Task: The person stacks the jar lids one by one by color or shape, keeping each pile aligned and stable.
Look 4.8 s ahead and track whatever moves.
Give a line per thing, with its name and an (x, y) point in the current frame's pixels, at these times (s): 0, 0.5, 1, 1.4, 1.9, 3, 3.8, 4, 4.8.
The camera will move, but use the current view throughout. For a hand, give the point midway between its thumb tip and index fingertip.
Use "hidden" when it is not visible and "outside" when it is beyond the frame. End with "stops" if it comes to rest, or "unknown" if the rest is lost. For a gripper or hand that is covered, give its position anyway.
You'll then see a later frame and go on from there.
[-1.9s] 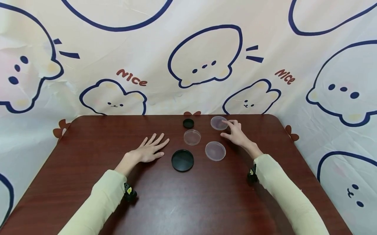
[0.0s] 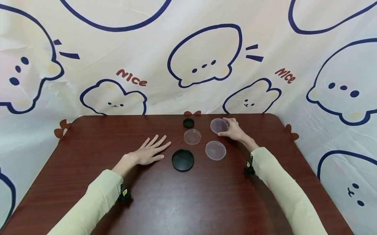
frosted translucent plastic lid: (219, 126) (220, 132) (216, 144) (215, 149) (215, 151) (215, 151) (215, 151) (215, 151) hidden
clear plastic lid: (192, 136) (192, 136) (192, 136) (192, 136) (192, 136) (192, 136) (201, 135) (205, 136) (217, 148)
right hand: (217, 126) (218, 131) (213, 143) (212, 148) (206, 143) (189, 136) (199, 136) (203, 135) (213, 148)

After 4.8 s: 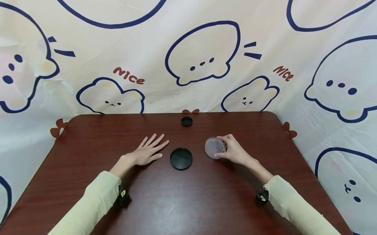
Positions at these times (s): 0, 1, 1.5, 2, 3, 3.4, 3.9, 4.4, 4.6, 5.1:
right hand: (212, 146) (214, 148) (210, 145) (181, 156) (181, 152) (182, 140) (183, 123) (180, 121) (181, 121) (179, 127)

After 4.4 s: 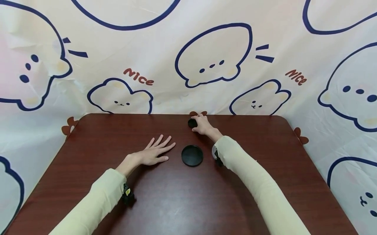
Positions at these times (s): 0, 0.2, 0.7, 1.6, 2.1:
small black lid: (193, 123) (193, 123) (191, 130) (193, 153) (192, 155)
right hand: (187, 123) (188, 123) (186, 129) (187, 153) (187, 155)

